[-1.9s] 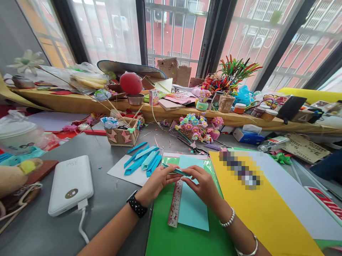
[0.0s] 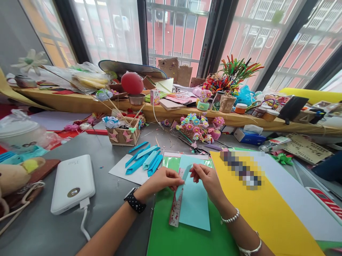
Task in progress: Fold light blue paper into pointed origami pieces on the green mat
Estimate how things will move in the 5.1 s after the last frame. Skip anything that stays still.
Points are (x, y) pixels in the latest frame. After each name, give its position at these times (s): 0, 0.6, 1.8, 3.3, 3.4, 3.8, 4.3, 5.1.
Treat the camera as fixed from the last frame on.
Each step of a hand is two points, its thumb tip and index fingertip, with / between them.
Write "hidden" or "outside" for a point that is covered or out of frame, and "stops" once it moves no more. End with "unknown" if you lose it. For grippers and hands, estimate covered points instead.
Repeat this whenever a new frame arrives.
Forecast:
light blue paper sheet: (194, 195) (194, 195) (195, 190) (196, 164) (189, 168) (188, 166) (186, 175) (192, 181)
red patterned ruler: (177, 198) (177, 198) (179, 197) (166, 188) stops
left hand: (185, 182)/(182, 186) (141, 155)/(141, 158) (186, 204)/(188, 173) (176, 163)/(177, 164) (178, 165)/(179, 160) (179, 161)/(181, 166) (180, 167)/(178, 171) (185, 172)/(182, 179)
right hand: (194, 164)/(191, 174) (196, 164)/(191, 172) (207, 160)/(209, 156) (202, 164)/(199, 154) (203, 167)/(199, 152) (205, 176)/(193, 157) (199, 165)/(195, 154) (194, 168)/(192, 165)

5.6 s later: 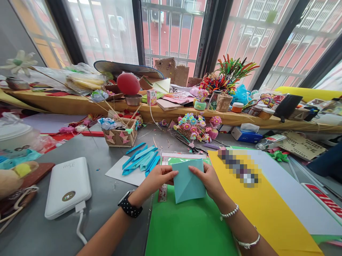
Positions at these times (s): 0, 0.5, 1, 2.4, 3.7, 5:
light blue paper sheet: (188, 181) (187, 180) (187, 182) (183, 196) (182, 193) (187, 186)
left hand: (181, 172)/(177, 180) (180, 170)/(172, 178) (178, 172)/(173, 177) (179, 175)/(177, 179) (177, 175)/(175, 179) (161, 159)/(161, 162)
right hand: (191, 168)/(190, 166) (194, 165)/(193, 168) (194, 164)/(198, 171) (185, 175)/(189, 181) (189, 172)/(187, 178) (193, 168)/(193, 172)

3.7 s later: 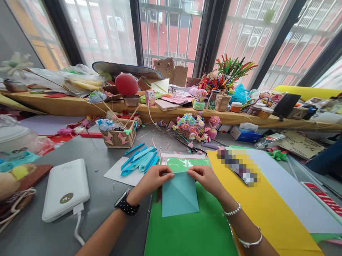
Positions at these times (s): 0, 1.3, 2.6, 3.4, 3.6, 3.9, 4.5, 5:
light blue paper sheet: (180, 193) (185, 186) stops
small metal scissors: hidden hidden hidden (173, 166) (179, 169) (187, 164) (188, 175) (186, 170)
left hand: (176, 175)/(174, 179) (160, 160)/(160, 162) (152, 166)/(154, 167) (165, 164)/(165, 167) (170, 172)/(174, 171) (178, 171)/(178, 166) (182, 171)/(178, 170) (181, 169)/(177, 169)
right hand: (187, 172)/(186, 178) (192, 168)/(192, 172) (193, 168)/(191, 165) (185, 171)/(182, 179) (181, 174)/(181, 181) (186, 169)/(186, 174) (183, 177)/(182, 172) (183, 179)/(180, 170)

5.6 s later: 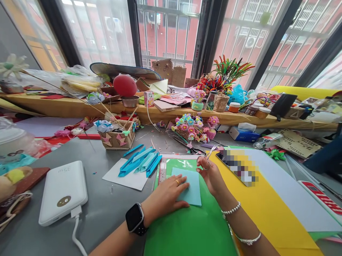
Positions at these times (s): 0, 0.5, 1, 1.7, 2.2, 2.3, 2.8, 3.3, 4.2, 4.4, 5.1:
light blue paper sheet: (188, 187) (186, 180) (181, 167) (173, 164) (177, 152) (176, 153) (164, 156) (158, 156) (168, 159) stops
small metal scissors: (207, 156) (202, 161) (205, 160) (203, 164) (206, 161) (204, 163) (197, 166) (185, 173) (196, 167) (196, 167) (199, 166)
left hand: (188, 209)/(191, 186) (173, 179)/(182, 185) (170, 162)/(170, 152) (174, 165)/(175, 161) (170, 169)/(178, 160) (179, 176)/(183, 163) (172, 165)/(172, 161) (171, 165)/(168, 161) (178, 170)/(180, 165) (179, 172)/(180, 170) (177, 170)/(175, 167)
right hand: (201, 159)/(199, 161) (194, 162)/(190, 167) (196, 163)/(188, 162) (194, 165)/(186, 160) (196, 161)/(189, 159) (195, 162)/(188, 159) (186, 171)/(180, 168) (178, 177)/(178, 189) (184, 173)/(185, 175) (185, 172)/(185, 175) (189, 165)/(186, 171)

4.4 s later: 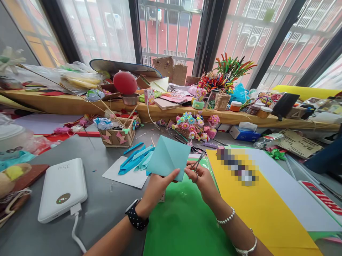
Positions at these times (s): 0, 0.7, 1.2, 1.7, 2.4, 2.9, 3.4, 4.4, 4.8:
light blue paper sheet: (168, 158) (168, 157) (159, 153) (161, 155) (157, 152) stops
small metal scissors: (196, 166) (200, 165) (181, 177) (183, 175) (176, 182) (176, 183) (176, 182) stops
left hand: (180, 170)/(180, 168) (178, 169)/(175, 165) (173, 165)/(170, 165) (175, 168)/(174, 163) (172, 164)/(170, 164) (171, 165)/(169, 168) (171, 164)/(168, 170) (171, 164)/(170, 161) (170, 166)/(170, 162)
right hand: (186, 170)/(185, 173) (190, 164)/(187, 170) (174, 182)/(172, 196) (174, 179)/(175, 192) (168, 191)/(174, 201) (171, 193)/(171, 204) (169, 191)/(174, 205) stops

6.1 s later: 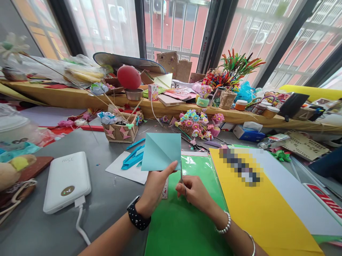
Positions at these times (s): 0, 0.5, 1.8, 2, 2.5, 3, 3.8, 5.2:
light blue paper sheet: (162, 152) (162, 152) (164, 153) (164, 153) (166, 153) (166, 154) (167, 156) (170, 157)
small metal scissors: (182, 176) (182, 176) (184, 175) (184, 175) (185, 175) (186, 175) (187, 175) (190, 174)
left hand: (177, 163)/(175, 161) (176, 163)/(175, 162) (177, 164)/(177, 157) (177, 163)/(178, 158) (178, 165)/(180, 161) (179, 165)/(179, 160) (181, 166)/(179, 160) (183, 167)/(180, 158)
right hand: (176, 184)/(181, 198) (175, 183)/(181, 197) (178, 182)/(184, 196) (178, 182)/(184, 195) (180, 182)/(184, 193) (180, 182)/(184, 193) (181, 180)/(186, 193) (184, 179)/(189, 191)

